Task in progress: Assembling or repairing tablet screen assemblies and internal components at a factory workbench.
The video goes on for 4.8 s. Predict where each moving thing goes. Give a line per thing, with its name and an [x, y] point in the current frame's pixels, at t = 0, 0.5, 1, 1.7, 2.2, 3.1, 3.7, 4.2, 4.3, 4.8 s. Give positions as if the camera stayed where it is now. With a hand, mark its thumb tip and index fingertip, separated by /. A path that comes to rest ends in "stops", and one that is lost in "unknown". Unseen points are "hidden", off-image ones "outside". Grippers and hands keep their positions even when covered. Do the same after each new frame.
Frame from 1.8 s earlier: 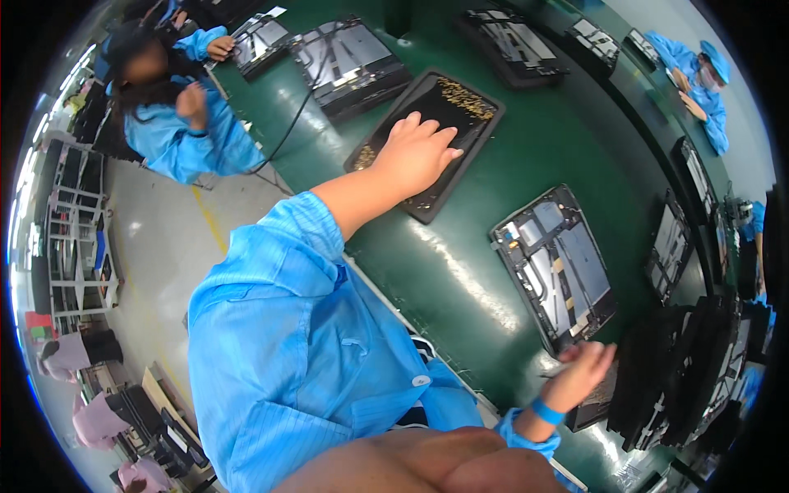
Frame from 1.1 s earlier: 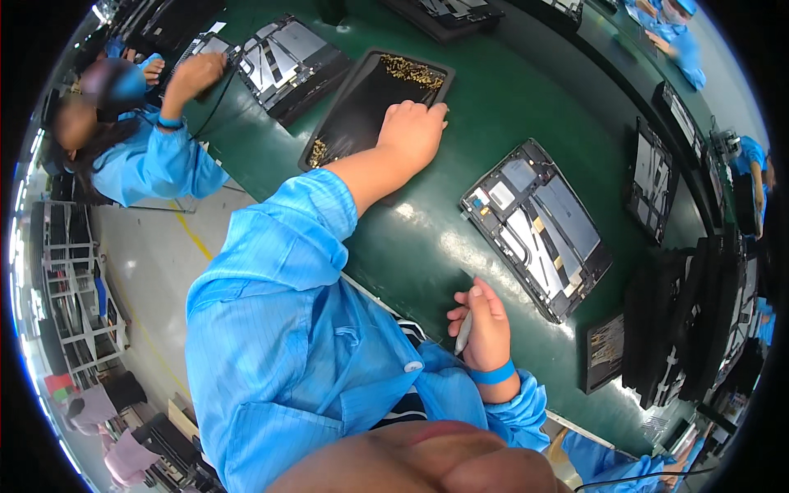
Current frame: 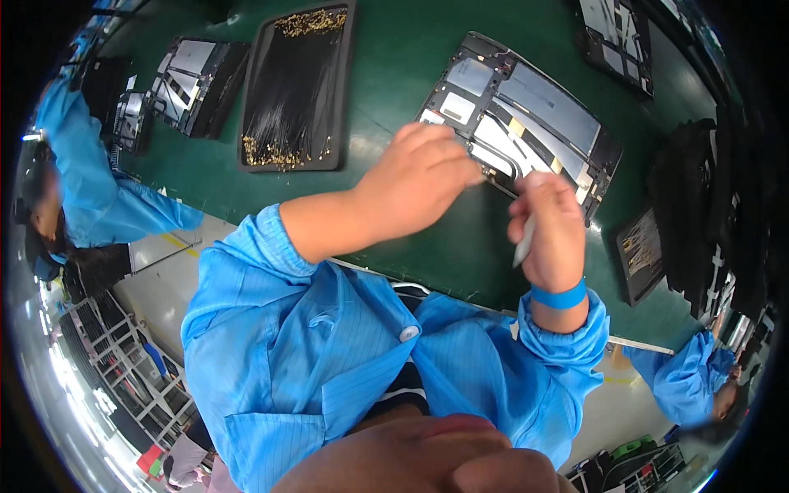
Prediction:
white pointed hand tool: [524, 242] [513, 172] [505, 168] [503, 164] [502, 183] hidden hidden [608, 318] [546, 312] [577, 243]
thin black cable with gold ends: [488, 176] [380, 130] [377, 126] [369, 137] [447, 190] [487, 120] [490, 116] [481, 118] stops
thin gray cable with gold ends: hidden hidden hidden hidden hidden hidden hidden [589, 296] [514, 263] [541, 219]
left hand: [461, 189]/[476, 177] [453, 170]/[468, 159] [452, 169]/[467, 158] [399, 137]/[405, 143] [446, 187]/[445, 199] [427, 159]/[434, 176] [426, 165]/[431, 173] [478, 268]/[502, 243] [490, 280]/[518, 268] [510, 208]/[522, 201]
right hand: [525, 185]/[518, 184] [545, 166]/[548, 151] [518, 155]/[514, 152] [527, 120]/[521, 124] [485, 123]/[485, 112] [643, 234]/[641, 239] [651, 248]/[644, 251] [593, 294]/[590, 295] [527, 306]/[530, 303] [620, 224]/[606, 206]

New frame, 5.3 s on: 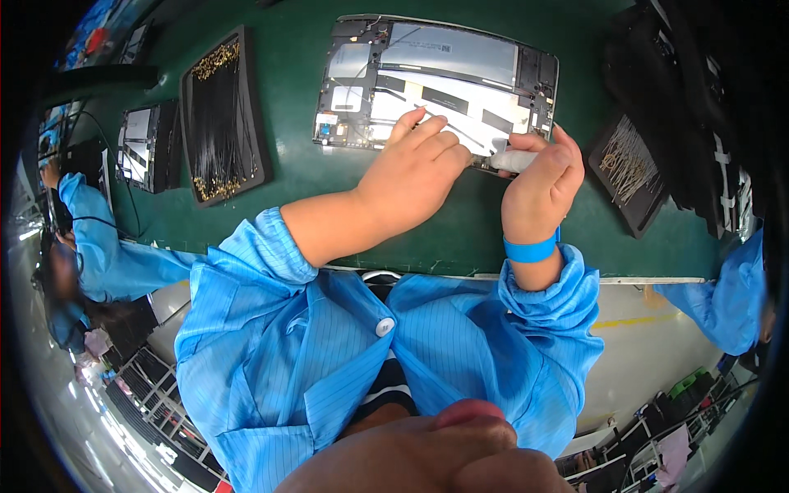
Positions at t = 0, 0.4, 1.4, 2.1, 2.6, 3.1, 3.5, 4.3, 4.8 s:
open tablet assembly: [438, 91] [438, 91] [414, 92] outside stops
open tablet assembly: outside outside outside outside outside [375, 144] [396, 110] stops
white pointed hand tool: [513, 160] [516, 162] [550, 214] [502, 68] [446, 151] hidden hidden hidden [456, 241]
left hand: [448, 168]/[462, 156] [448, 170]/[462, 159] [324, 76]/[331, 93] [233, 6]/outside [180, 6]/outside [325, 87]/[317, 84] [228, 99]/[231, 107] [319, 164]/[321, 151] [363, 206]/[366, 187]
right hand: [540, 149]/[551, 128] [538, 151]/[549, 133] [544, 152]/[532, 162] [496, 0]/[507, 19] [428, 94]/[436, 94] [393, 226]/[396, 212] [405, 200]/[408, 186] [420, 134]/[430, 105] [426, 196]/[427, 196]

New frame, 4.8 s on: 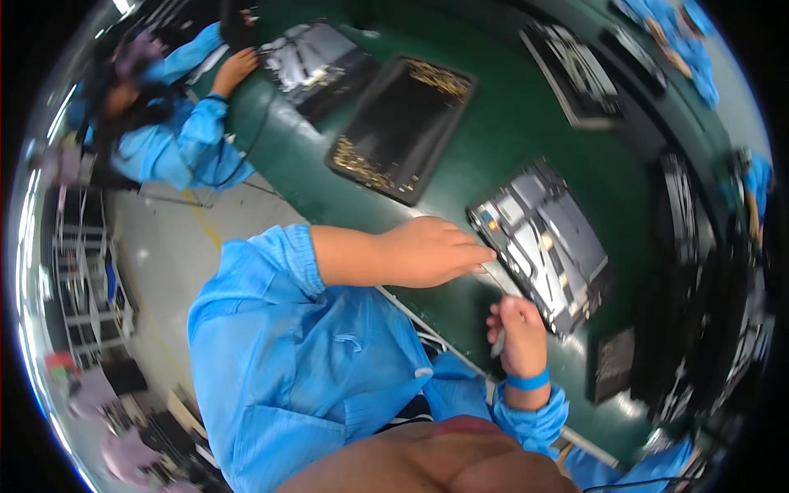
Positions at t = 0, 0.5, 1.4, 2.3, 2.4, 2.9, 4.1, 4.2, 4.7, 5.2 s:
white pointed hand tool: [499, 340] [495, 344] [529, 268] [540, 261] [543, 260] [536, 264] hidden hidden [529, 370] [521, 372]
thin black cable with gold ends: [497, 280] [496, 295] [507, 257] [466, 222] [463, 207] [473, 260] [511, 215] [510, 218] [521, 205] [521, 205]
thin gray cable with gold ends: hidden hidden hidden hidden hidden hidden hidden hidden [510, 351] [525, 335]
left hand: [468, 278]/[477, 268] [478, 290]/[489, 285] [487, 257]/[502, 253] [476, 240]/[468, 256] [465, 193]/[465, 201] [469, 266]/[470, 264] [482, 242]/[475, 250] [479, 243]/[474, 249] [499, 345]/[528, 332] [508, 329]/[531, 327]
right hand: [505, 301]/[497, 300] [503, 298]/[489, 297] [557, 268]/[559, 255] [579, 246]/[562, 240] [584, 247]/[568, 237] [570, 235]/[561, 224] [613, 365]/[609, 374] [615, 373]/[610, 379] [517, 361]/[516, 356] [529, 339]/[518, 339]

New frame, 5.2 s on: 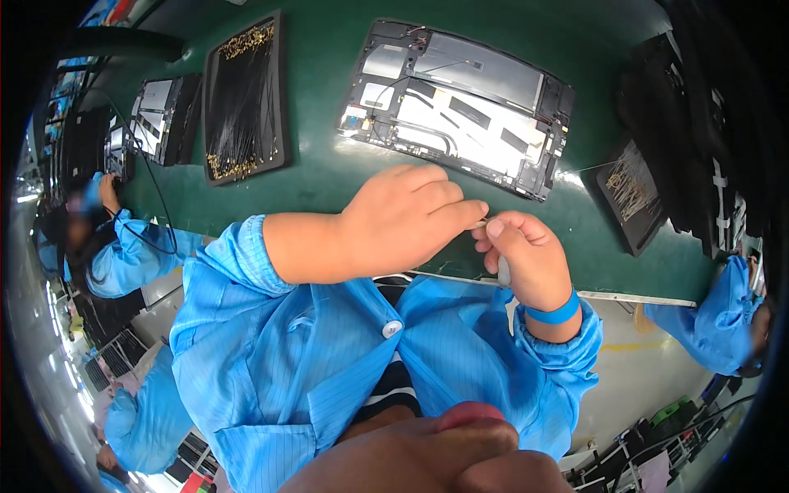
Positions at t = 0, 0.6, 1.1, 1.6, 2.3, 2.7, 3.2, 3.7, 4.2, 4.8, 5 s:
open tablet assembly: [457, 107] [457, 107] [457, 107] [457, 107] [457, 107] [457, 107] outside outside stops
open tablet assembly: outside outside outside outside outside outside outside outside [362, 29] [435, 133] [440, 118]
dark gray foam pad: outside outside outside outside outside outside outside outside [377, 3] [443, 110] [449, 109]
white pointed hand tool: [504, 269] [534, 189] [521, 176] [527, 169] [553, 202] [565, 219] [541, 116] [499, 100] [567, 148] hidden hidden
thin gray cable with gold ends: [482, 223] [493, 179] [490, 173] [493, 171] [491, 167] hidden hidden hidden hidden hidden hidden
left hand: [455, 227]/[478, 212] [457, 178]/[473, 169] [456, 177]/[471, 170] [458, 175]/[472, 168] [459, 179]/[472, 170] [355, 72]/[343, 60] outside outside [277, 44]/[303, 44] [368, 207]/[348, 148] [360, 171]/[337, 120]
right hand: [491, 225]/[481, 230] [583, 180]/[574, 161] [556, 170]/[547, 155] [566, 155]/[559, 145] [503, 162]/[506, 157] [584, 163]/[583, 158] [569, 44]/[536, 58] [499, 39]/[499, 52] [579, 96]/[583, 97] [529, 176]/[549, 168] [526, 180]/[546, 168]

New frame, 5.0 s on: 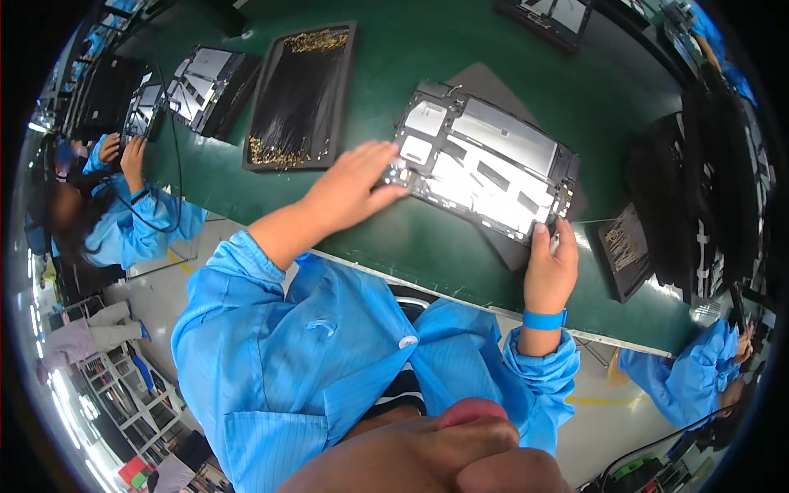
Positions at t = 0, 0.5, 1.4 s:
open tablet assembly: [483, 164] [487, 170] [507, 183]
dark gray foam pad: [493, 158] [493, 164] [495, 195]
left hand: [403, 195]/[393, 143] [425, 132]/[405, 98] [420, 154]/[418, 141]
right hand: [542, 229]/[558, 221] [548, 241]/[547, 244] [552, 268]/[560, 267]

